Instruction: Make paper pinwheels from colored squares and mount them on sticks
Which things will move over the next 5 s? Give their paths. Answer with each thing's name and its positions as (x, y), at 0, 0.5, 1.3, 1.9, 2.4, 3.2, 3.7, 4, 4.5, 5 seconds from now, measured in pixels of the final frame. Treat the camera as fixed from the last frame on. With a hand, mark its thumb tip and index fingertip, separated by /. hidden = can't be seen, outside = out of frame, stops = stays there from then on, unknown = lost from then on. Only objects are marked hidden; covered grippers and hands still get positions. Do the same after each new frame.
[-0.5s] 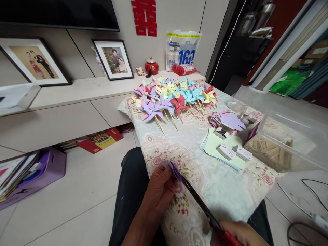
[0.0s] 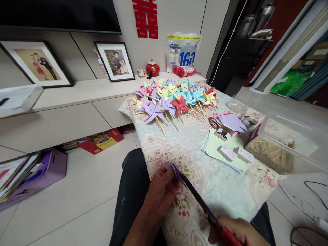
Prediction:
lavender paper square: (175, 172) (172, 173) (186, 131) (194, 133) (194, 133) (189, 133) (188, 134) (187, 134) (189, 135) (195, 134)
left hand: (176, 167)/(174, 164) (170, 168)/(168, 166) (188, 131)/(181, 127) (196, 137)/(190, 128) (192, 134)/(190, 132) unknown

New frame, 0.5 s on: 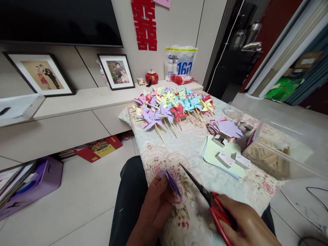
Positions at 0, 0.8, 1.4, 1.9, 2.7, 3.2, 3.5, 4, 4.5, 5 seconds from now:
lavender paper square: (171, 181) (184, 138) (192, 140) (192, 140) (187, 140) (186, 141) (185, 141) (188, 142) (193, 141) (190, 134)
left hand: (169, 176)/(167, 174) (186, 139)/(179, 135) (194, 144)/(188, 135) (190, 141)/(188, 139) unknown

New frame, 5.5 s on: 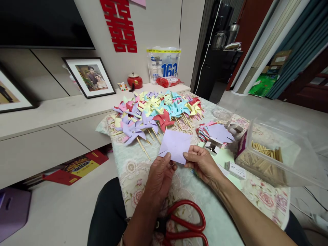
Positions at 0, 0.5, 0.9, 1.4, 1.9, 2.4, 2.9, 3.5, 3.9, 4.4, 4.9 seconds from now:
lavender paper square: (175, 146) (170, 152) (168, 151) (169, 152) (171, 152) (174, 153) (175, 154) (175, 154) (176, 155) (177, 160) (181, 165)
left hand: (171, 153)/(170, 151) (176, 155)/(173, 150) (174, 154)/(171, 151) (177, 156)/(176, 155) (173, 155)/(171, 160) (176, 157)/(177, 160) (179, 158)/(179, 160) (178, 159)/(180, 165) (181, 161)/(179, 170) (179, 163)/(178, 165) (181, 167)/(180, 166)
right hand: (181, 154)/(183, 152) (178, 159)/(179, 158) (184, 153)/(186, 152) (179, 165)/(172, 167) (178, 164)/(174, 168) (180, 160)/(182, 166) (182, 160)/(184, 165) (183, 160)/(185, 165) (181, 160)/(185, 165) (186, 154)/(187, 136) (182, 166)/(182, 141)

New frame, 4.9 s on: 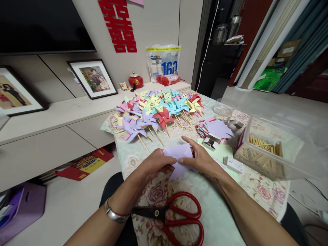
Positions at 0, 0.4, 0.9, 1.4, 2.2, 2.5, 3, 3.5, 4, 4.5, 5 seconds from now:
lavender paper square: (178, 159) (179, 160) (181, 156) (174, 152) stops
left hand: (178, 161)/(178, 161) (178, 160)/(178, 160) (185, 155)/(186, 152) (175, 152)/(176, 148) (175, 153)/(175, 152) (175, 154)/(175, 153) (176, 155)/(175, 155) (176, 154)/(176, 152) (177, 155)/(177, 152) stops
right hand: (180, 161)/(180, 137) (181, 160)/(181, 138) (183, 156)/(185, 134) (182, 151)/(187, 131) (182, 159)/(172, 164) (179, 161)/(173, 166) (177, 163)/(180, 165) (178, 159)/(181, 162) stops

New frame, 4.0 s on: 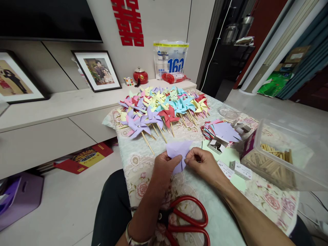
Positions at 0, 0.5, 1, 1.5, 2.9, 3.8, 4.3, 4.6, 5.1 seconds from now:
lavender paper square: (178, 154) (179, 155) (179, 155) (185, 159) (188, 164) (189, 154) (178, 152) stops
left hand: (184, 156)/(183, 153) (185, 157)/(184, 155) (185, 157)/(184, 156) (186, 161)/(186, 160) (189, 159)/(187, 158) (190, 154)/(189, 151) (180, 152)/(180, 154) (179, 152)/(180, 150) (181, 155)/(181, 153)
right hand: (185, 160)/(188, 163) (186, 160)/(189, 164) (185, 160)/(188, 163) (197, 146)/(198, 135) (190, 167)/(185, 139) (191, 155)/(192, 134) (190, 154)/(188, 139) (191, 158)/(181, 160) (186, 162)/(182, 166)

